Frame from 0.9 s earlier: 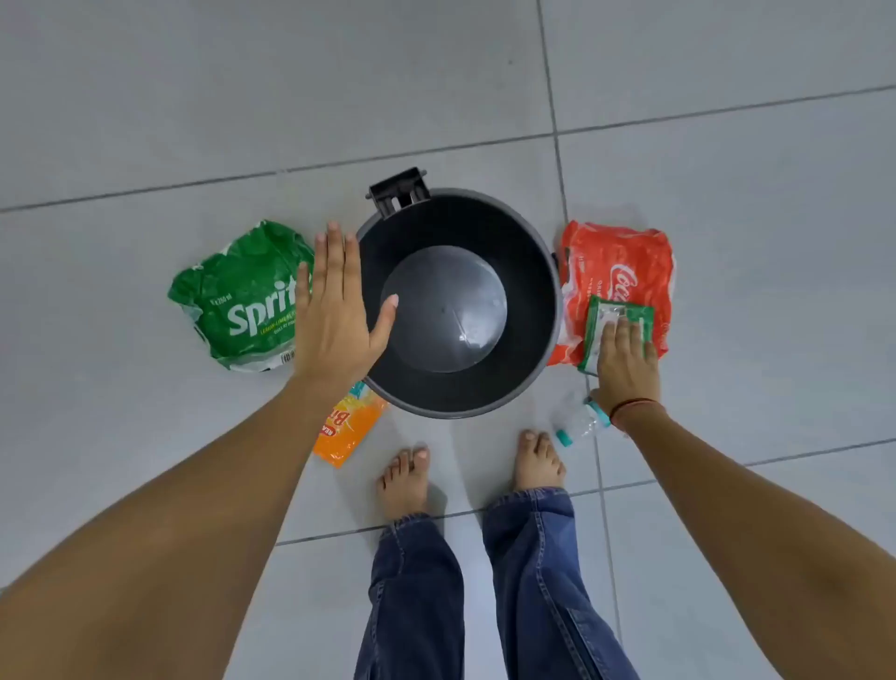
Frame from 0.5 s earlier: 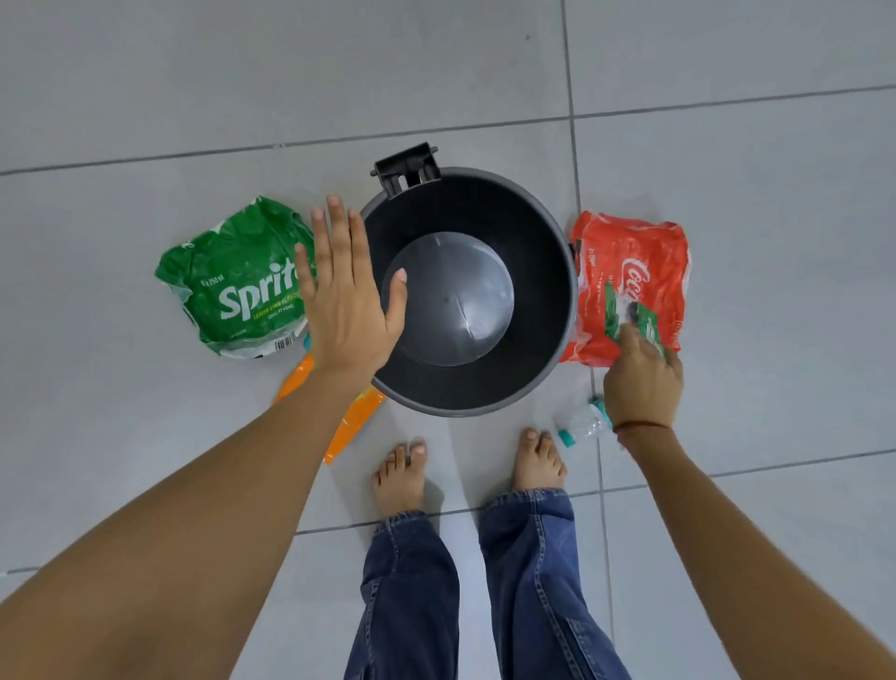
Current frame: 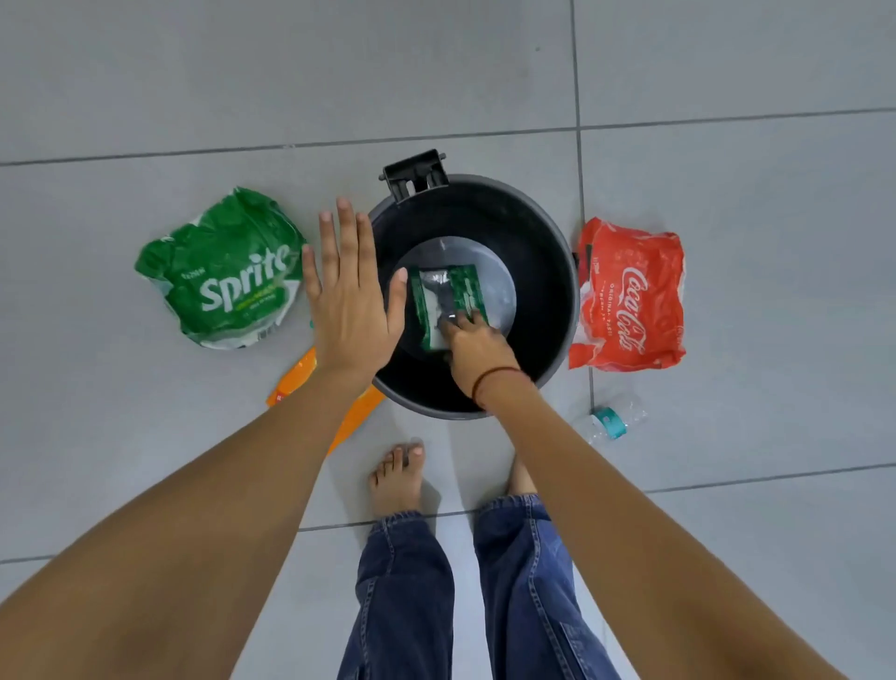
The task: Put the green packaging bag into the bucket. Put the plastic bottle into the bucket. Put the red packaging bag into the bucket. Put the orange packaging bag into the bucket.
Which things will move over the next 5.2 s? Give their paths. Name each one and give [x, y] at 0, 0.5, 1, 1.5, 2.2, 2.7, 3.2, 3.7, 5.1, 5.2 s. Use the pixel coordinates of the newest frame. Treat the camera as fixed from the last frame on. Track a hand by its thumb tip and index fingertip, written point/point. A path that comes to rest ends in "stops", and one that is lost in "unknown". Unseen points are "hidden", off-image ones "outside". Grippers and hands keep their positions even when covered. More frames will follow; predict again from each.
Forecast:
small clear bottle with teal cap: [609, 422] [609, 422] [630, 344] [464, 301] [464, 301] hidden hidden hidden hidden hidden
red Coca-Cola packaging bag: [630, 297] [630, 297] [630, 297] [630, 297] [651, 254] [499, 286] [471, 293] [464, 306] stops
orange snack packet: [328, 395] [328, 395] [328, 395] [328, 395] [328, 395] [328, 395] [328, 395] [328, 395] [281, 342] [284, 342]
left hand: [400, 267]/[356, 216] [401, 264]/[354, 212] [399, 263]/[356, 212] [399, 264]/[356, 211] [399, 263]/[352, 211] [354, 276]/[343, 239] [365, 295]/[328, 250] [352, 338]/[330, 308] [344, 364]/[300, 344] [323, 366]/[304, 349]
right hand: [460, 345]/[447, 311] [599, 413]/[656, 455] [586, 333]/[713, 312] [621, 204]/[659, 176] [629, 265]/[630, 252] [465, 332]/[455, 299] [399, 324]/[420, 278] [516, 244]/[561, 186] [519, 237]/[562, 184] [522, 239]/[564, 186]

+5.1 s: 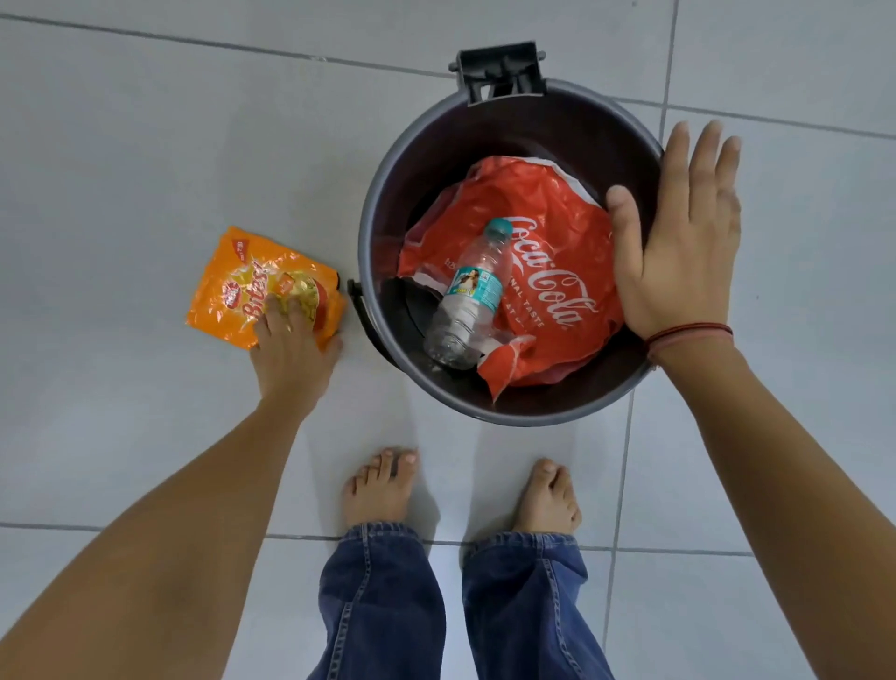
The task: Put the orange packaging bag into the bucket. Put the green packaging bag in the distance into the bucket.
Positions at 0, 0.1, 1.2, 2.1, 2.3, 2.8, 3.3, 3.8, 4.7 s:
orange snack packet: [266, 292] [270, 293] [469, 239] [441, 250] [441, 250] [441, 250] [441, 250] [441, 250] hidden
green Sprite packaging bag: hidden hidden outside outside outside outside outside outside [526, 239]
left hand: [339, 337]/[289, 303] [313, 334]/[293, 310] [532, 307]/[486, 245] outside outside outside outside outside [491, 355]/[472, 301]
right hand: [621, 186]/[692, 124] [625, 189]/[694, 128] [616, 199]/[674, 143] outside outside outside outside outside [532, 361]/[517, 321]

